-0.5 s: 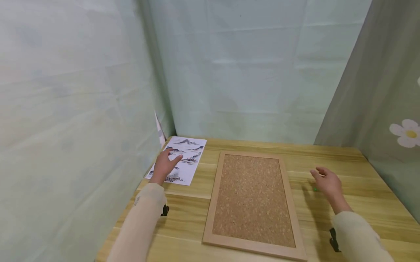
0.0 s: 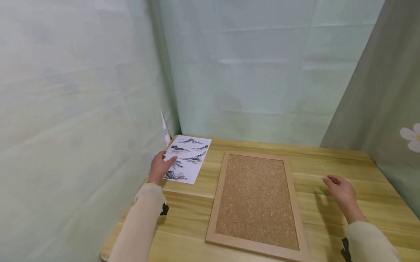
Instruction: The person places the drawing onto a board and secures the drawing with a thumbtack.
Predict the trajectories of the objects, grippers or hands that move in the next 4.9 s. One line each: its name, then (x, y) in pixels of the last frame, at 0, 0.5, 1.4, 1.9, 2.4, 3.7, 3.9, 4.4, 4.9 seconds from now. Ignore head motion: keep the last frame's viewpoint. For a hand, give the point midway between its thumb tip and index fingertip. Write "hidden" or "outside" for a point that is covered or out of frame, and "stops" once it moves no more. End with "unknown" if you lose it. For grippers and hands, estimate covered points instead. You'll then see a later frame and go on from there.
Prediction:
ink landscape drawing on white paper: (183, 158) (183, 158) (183, 158) (184, 158) (185, 158) (187, 159) (187, 161) (188, 153) (196, 143)
left hand: (162, 154) (154, 161) (150, 166) (153, 170) (154, 170) (155, 171) (154, 170) (156, 165) (165, 160)
right hand: (321, 177) (323, 180) (320, 183) (318, 187) (315, 191) stops

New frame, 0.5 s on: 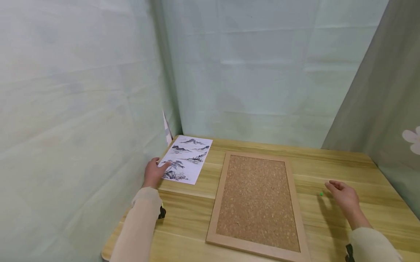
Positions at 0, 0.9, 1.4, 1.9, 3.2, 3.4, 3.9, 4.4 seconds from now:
ink landscape drawing on white paper: (184, 159) (184, 159) (185, 159) (186, 158) (188, 160) (189, 162) (190, 153) (198, 143)
left hand: (155, 161) (151, 166) (154, 170) (156, 170) (156, 170) (155, 170) (158, 165) (167, 160)
right hand: (324, 182) (322, 184) (319, 189) (316, 193) stops

